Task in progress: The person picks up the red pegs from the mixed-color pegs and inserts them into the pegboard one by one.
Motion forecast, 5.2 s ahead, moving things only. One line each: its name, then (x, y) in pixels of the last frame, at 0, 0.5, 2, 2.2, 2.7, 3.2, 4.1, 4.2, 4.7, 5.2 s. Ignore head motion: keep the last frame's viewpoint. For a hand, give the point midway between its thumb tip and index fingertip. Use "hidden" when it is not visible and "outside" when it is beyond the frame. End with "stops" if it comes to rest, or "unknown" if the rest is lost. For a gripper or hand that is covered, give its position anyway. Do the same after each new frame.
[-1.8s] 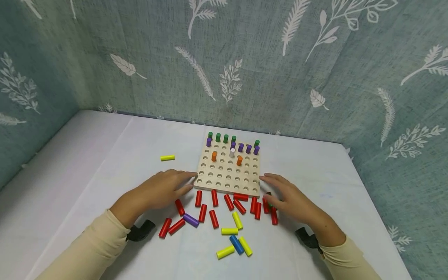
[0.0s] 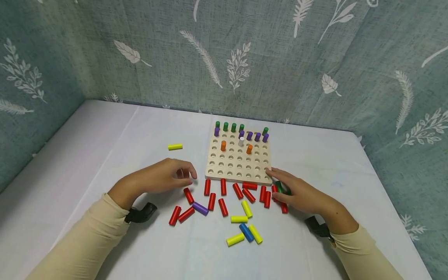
red cylindrical peg: (207, 187) (207, 187) (207, 188) (208, 186) (208, 181) (207, 161) stops
left hand: (189, 183) (200, 185) (198, 188) (198, 186) (197, 182) (198, 162) (203, 159) stops

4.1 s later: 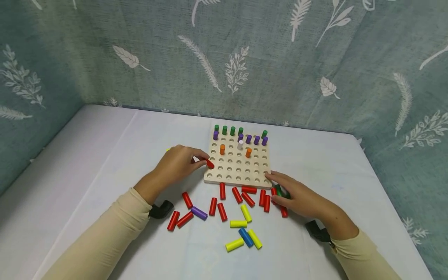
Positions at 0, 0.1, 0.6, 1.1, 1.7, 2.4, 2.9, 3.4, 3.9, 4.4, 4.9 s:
left hand: (201, 162) (201, 163) (201, 164) (201, 164) (201, 163) (204, 165) (202, 161) (184, 185) (172, 211) (175, 220) (172, 219)

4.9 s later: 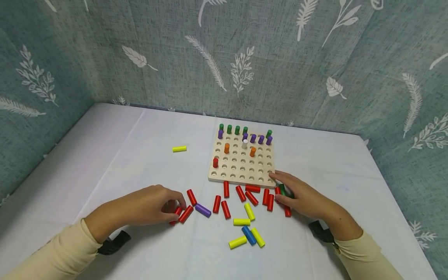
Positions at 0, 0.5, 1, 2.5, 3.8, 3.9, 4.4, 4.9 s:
red cylindrical peg: (176, 215) (173, 210) (171, 201) (204, 175) (217, 169) (216, 169) stops
left hand: (177, 215) (173, 213) (170, 204) (201, 174) (213, 170) (213, 170) (210, 171) (211, 174)

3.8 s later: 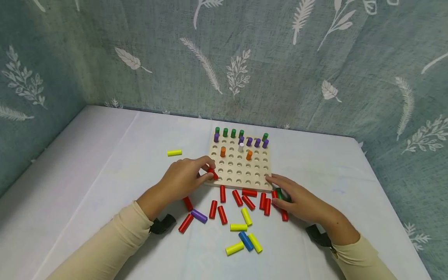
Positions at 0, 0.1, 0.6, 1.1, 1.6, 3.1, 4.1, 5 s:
left hand: (209, 174) (209, 174) (206, 175) (207, 178) (208, 178) (207, 177) (199, 170) (181, 199)

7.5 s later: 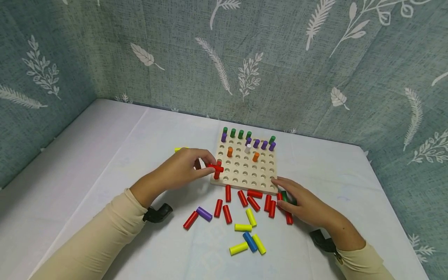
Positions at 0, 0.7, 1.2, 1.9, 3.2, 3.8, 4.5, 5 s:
red cylindrical peg: (216, 167) (215, 159) (231, 157) (230, 158) (227, 167) stops
left hand: (209, 171) (210, 160) (225, 159) (223, 159) (222, 166) stops

